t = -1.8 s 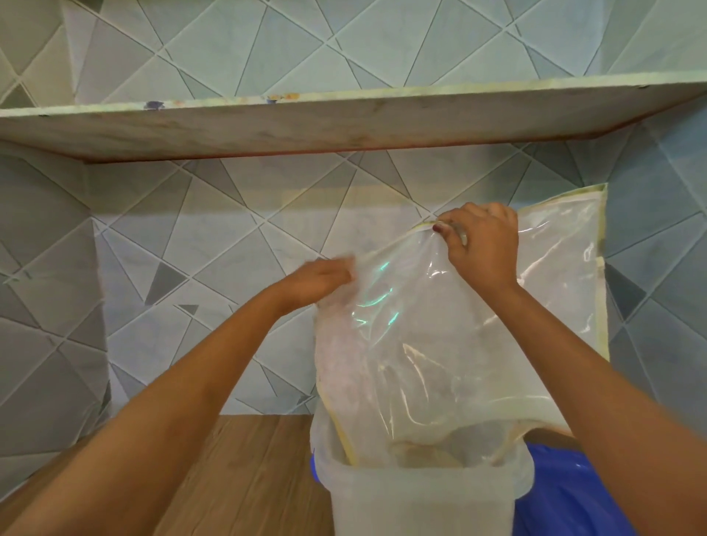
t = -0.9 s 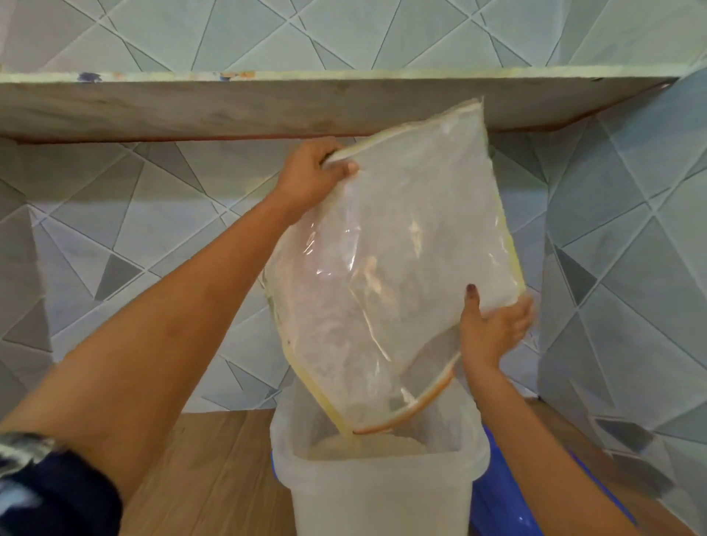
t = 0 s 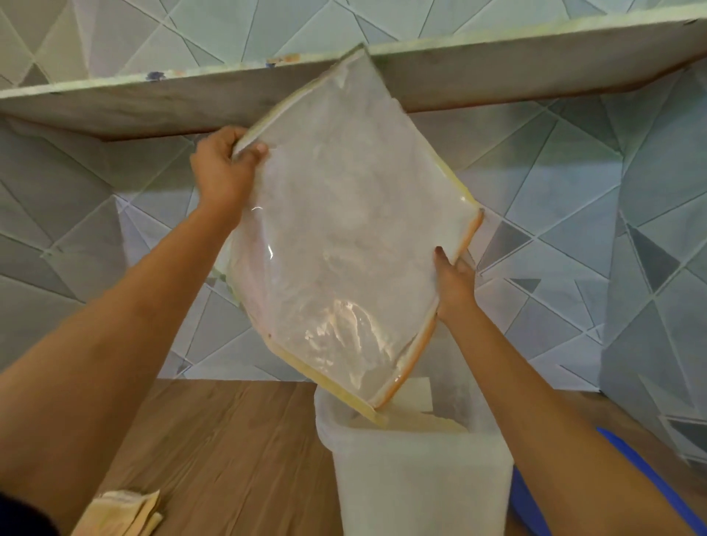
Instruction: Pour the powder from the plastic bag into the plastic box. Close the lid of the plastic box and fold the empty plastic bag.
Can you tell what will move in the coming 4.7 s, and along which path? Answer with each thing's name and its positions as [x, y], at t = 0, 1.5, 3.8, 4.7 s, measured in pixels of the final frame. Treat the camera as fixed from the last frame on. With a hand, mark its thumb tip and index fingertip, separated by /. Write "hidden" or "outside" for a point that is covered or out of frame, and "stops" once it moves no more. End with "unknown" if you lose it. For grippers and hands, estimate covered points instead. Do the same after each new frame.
clear plastic bag with yellow printed back: [348, 238] [194, 439] hidden [192, 458]
blue plastic lid: [619, 475] hidden [613, 484] [681, 252]
left hand: [263, 146]/[266, 146] [146, 407]/[142, 416] [533, 485]/[514, 483] [604, 241]/[571, 226]
right hand: [437, 248]/[433, 248] [274, 402]/[288, 408] outside [699, 420]/outside

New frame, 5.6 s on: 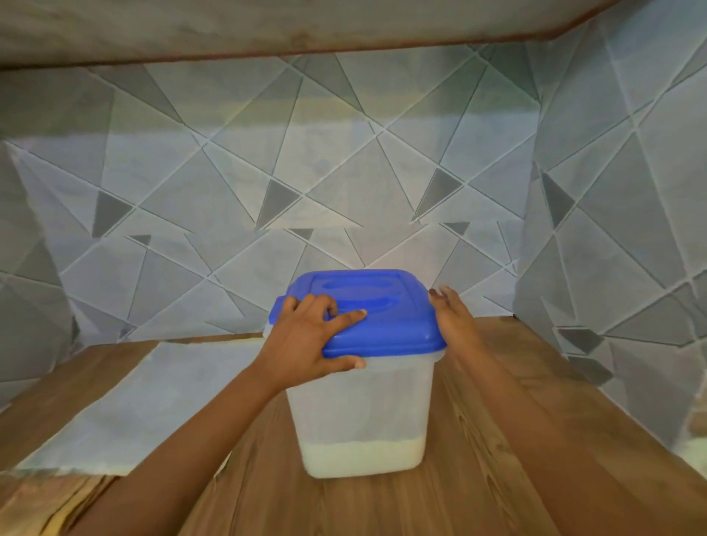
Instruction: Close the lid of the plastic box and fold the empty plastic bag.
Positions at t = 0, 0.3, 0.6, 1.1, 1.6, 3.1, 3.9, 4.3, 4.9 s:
translucent plastic box: [362, 403] [362, 403] [362, 403] [361, 404] [361, 407] [354, 350] [349, 331] [366, 321] [366, 321]
blue plastic lid: [362, 309] [357, 312] [358, 313] [353, 312] [354, 315] [350, 279] [344, 264] [359, 262] [359, 262]
left hand: [364, 352]/[360, 311] [355, 354]/[352, 313] [357, 348]/[356, 316] [284, 309]/[287, 329] [304, 297]/[278, 303] [325, 286]/[320, 284] [323, 272]/[319, 262] [225, 335]/[226, 326] [101, 381]/[100, 372]
right hand: [433, 289]/[441, 285] [423, 296]/[425, 293] [422, 298]/[415, 313] [423, 294]/[429, 309] [401, 290]/[424, 295] [377, 276]/[377, 274] [368, 266]/[371, 259] [277, 332]/[280, 315] [227, 372]/[251, 360]

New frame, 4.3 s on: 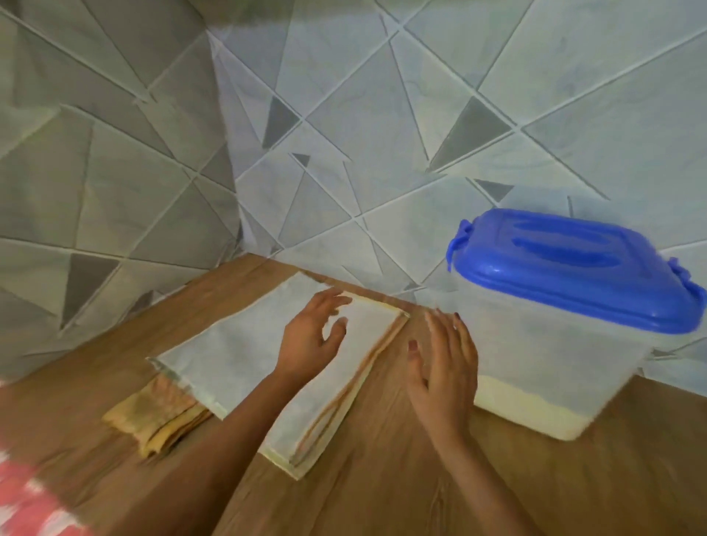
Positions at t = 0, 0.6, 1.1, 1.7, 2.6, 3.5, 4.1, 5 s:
clear plastic bag with yellow printed back: [271, 359] [271, 359] [276, 359] [250, 287] [193, 286] [182, 203] [196, 286] [226, 288]
left hand: [347, 317]/[352, 301] [230, 304]/[233, 293] [244, 315]/[242, 306] [208, 259]/[211, 245] [145, 250]/[135, 256] [185, 180]/[178, 179] [197, 230]/[197, 228] [213, 277]/[228, 266]
right hand: [416, 343]/[426, 314] [341, 347]/[371, 342] [344, 359]/[370, 365] [342, 295]/[346, 276] [298, 215]/[260, 211] [269, 213]/[275, 214] [299, 239]/[287, 227] [302, 269]/[294, 280]

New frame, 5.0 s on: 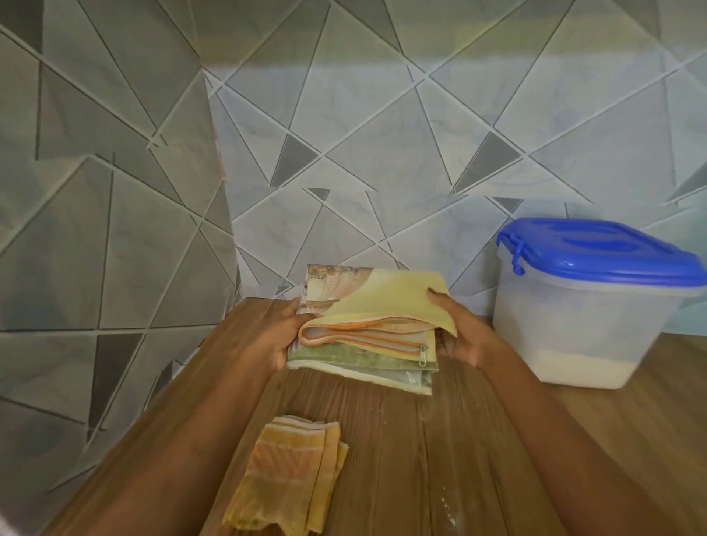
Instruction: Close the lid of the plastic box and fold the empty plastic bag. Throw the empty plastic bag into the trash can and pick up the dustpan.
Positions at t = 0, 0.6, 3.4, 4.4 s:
clear plastic bag with yellow printed back: [370, 326] [340, 375] outside outside
left hand: [324, 321]/[322, 307] [285, 369]/[296, 356] outside outside
right hand: [426, 293]/[410, 305] [396, 353]/[397, 345] outside outside

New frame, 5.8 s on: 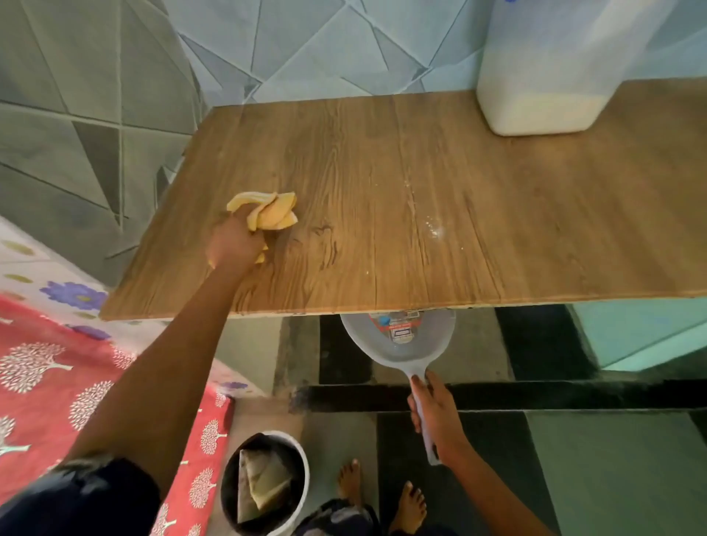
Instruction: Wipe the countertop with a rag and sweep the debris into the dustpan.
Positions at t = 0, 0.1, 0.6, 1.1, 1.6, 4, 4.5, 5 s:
gray plastic dustpan: [400, 335] [397, 335] [412, 337] [426, 339] [436, 339] [450, 338] [460, 337] [451, 334]
yellow rag: [261, 217] [214, 242] [376, 254] [352, 252] [370, 220] [487, 194] [422, 179] [381, 188]
left hand: [262, 231]/[259, 206] [215, 262]/[211, 234] [383, 277]/[381, 248] [356, 272]/[358, 241] [365, 237]/[365, 207] [459, 198]/[495, 195] [414, 189]/[434, 178] [377, 196]/[388, 177]
right hand: [411, 378]/[405, 383] [405, 378]/[399, 383] [415, 384]/[408, 387] [431, 387]/[427, 391] [443, 385]/[437, 382] [448, 377]/[438, 376] [465, 382]/[453, 381] [467, 382]/[457, 392]

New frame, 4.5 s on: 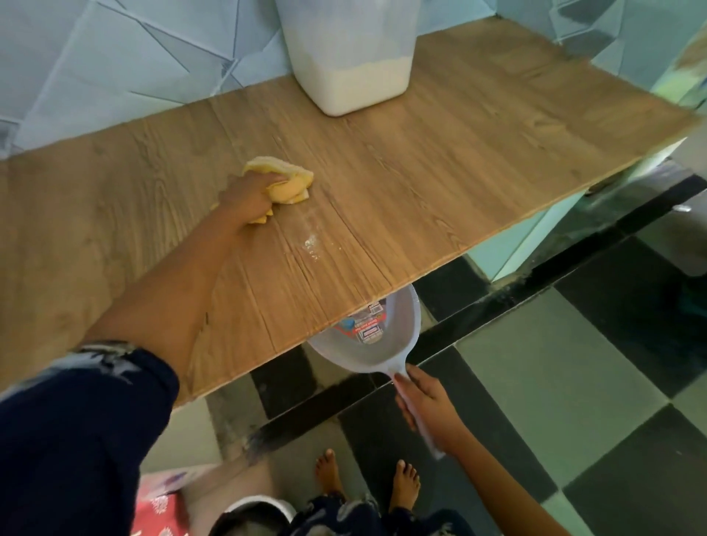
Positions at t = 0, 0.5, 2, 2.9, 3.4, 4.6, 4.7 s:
gray plastic dustpan: [373, 334] [364, 336] [391, 345] [488, 288] [505, 259] [587, 216] [597, 212]
yellow rag: [274, 186] [230, 215] [304, 258] [316, 220] [458, 155] [534, 146] [606, 168]
left hand: [269, 201]/[286, 181] [226, 227]/[231, 201] [295, 282]/[288, 247] [335, 229]/[314, 214] [447, 175]/[445, 147] [529, 166]/[543, 141] [584, 174]/[608, 153]
right hand: [394, 376]/[384, 380] [396, 376]/[391, 389] [432, 393]/[427, 405] [531, 326]/[529, 336] [540, 296]/[538, 309] [607, 254]/[592, 253] [617, 248]/[603, 246]

